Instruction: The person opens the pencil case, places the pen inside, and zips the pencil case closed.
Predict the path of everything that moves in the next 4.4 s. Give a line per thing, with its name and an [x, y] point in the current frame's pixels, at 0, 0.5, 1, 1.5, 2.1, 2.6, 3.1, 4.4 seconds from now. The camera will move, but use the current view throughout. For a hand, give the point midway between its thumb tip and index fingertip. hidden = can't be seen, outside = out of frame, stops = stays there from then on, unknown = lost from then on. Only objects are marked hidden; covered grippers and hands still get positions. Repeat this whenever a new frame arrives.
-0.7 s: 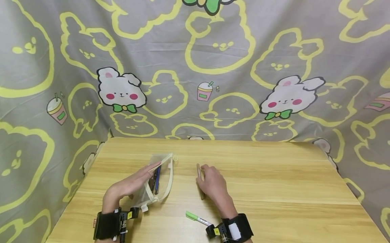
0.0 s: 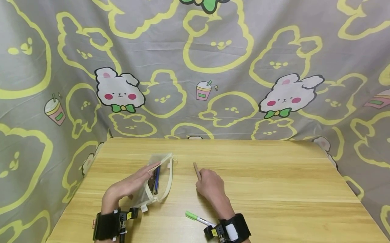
brown pen: [200, 178] [195, 176] [190, 177] [181, 183] [172, 180] [159, 181] stops
right hand: [204, 182] [200, 176] [194, 178] [186, 183] [175, 181] [167, 177] [179, 179] [206, 219]

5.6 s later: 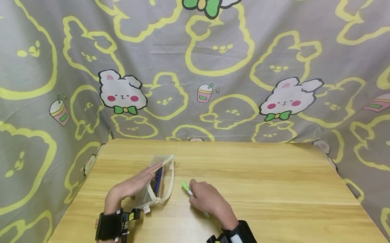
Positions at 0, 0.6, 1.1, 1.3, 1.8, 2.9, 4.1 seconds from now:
white pen with green cap: [195, 199] [178, 187] [170, 183] [167, 182] [160, 182] hidden [162, 183]
left hand: [161, 168] [162, 169] [162, 169] [162, 169] [162, 169] [168, 169] [177, 158]
right hand: [196, 197] [180, 185] unknown

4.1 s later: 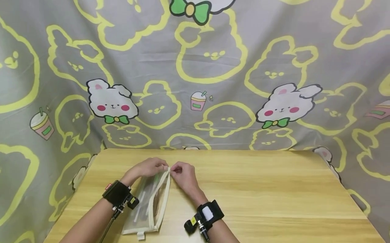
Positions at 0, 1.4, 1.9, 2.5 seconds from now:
right hand: [174, 172] [168, 203] [168, 224] [170, 237]

